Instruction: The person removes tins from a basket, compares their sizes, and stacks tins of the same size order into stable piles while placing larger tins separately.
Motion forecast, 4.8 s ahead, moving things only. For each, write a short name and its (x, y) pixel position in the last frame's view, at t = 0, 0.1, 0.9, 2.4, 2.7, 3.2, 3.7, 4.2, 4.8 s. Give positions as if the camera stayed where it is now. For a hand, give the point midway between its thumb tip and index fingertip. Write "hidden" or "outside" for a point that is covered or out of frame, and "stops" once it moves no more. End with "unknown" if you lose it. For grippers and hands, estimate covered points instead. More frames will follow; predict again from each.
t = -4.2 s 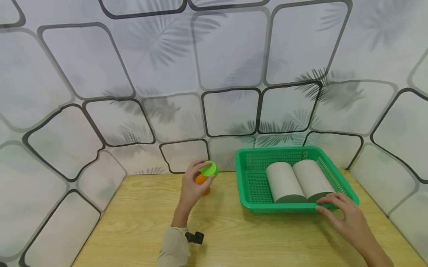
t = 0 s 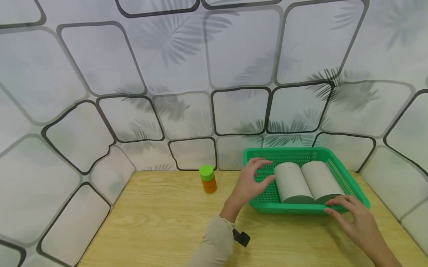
white tin: (293, 183) (293, 183) (293, 183) (294, 184) (292, 182) (288, 175) (285, 170) (283, 163) (279, 159)
left hand: (273, 169) (276, 169) (293, 167) (294, 170) (292, 169) (285, 159) (276, 155) (270, 150) (260, 146)

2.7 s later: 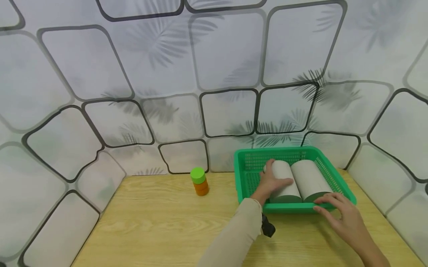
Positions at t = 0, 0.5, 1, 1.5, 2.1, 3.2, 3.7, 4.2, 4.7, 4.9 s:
white tin: (282, 182) (278, 174) (274, 170) (272, 163) (267, 160) (234, 161) (208, 162) (184, 163) (171, 165) (165, 166)
left hand: (282, 168) (274, 159) (266, 155) (259, 151) (249, 147) (216, 150) (190, 153) (167, 158) (153, 160) (149, 161)

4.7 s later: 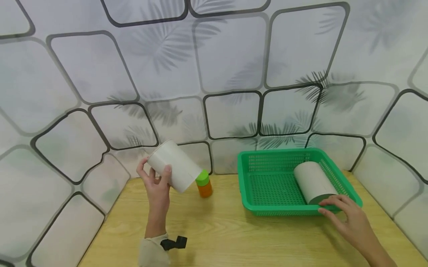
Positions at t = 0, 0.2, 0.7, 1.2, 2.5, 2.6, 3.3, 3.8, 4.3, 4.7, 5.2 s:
white tin: (175, 167) (170, 167) (168, 172) (169, 176) (176, 180) stops
left hand: (158, 162) (154, 163) (157, 166) (163, 169) (176, 177) (176, 178) (176, 179) (176, 178) (173, 173) (175, 169) (189, 168)

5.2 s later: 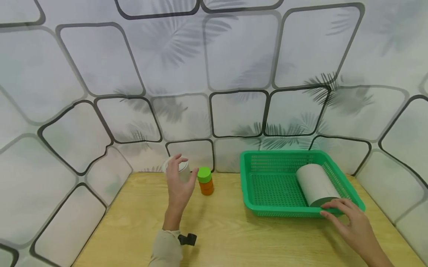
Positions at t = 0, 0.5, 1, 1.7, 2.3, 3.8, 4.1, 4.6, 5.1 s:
left hand: (192, 165) (215, 164) (248, 167) (270, 173) (296, 177) (312, 171) stops

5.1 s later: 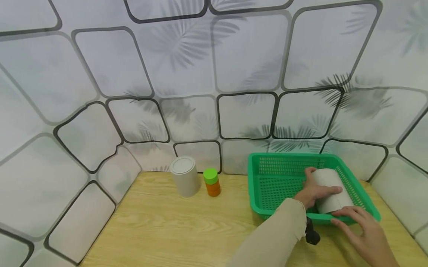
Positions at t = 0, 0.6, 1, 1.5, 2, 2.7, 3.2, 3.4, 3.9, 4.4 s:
white tin: (332, 191) (322, 181) (315, 171) (304, 170) (281, 177) (237, 192) (201, 199) (187, 198) (172, 202) hidden
left hand: (326, 178) (315, 165) (309, 156) (301, 155) (277, 165) (233, 186) (199, 194) (186, 195) (171, 198) unknown

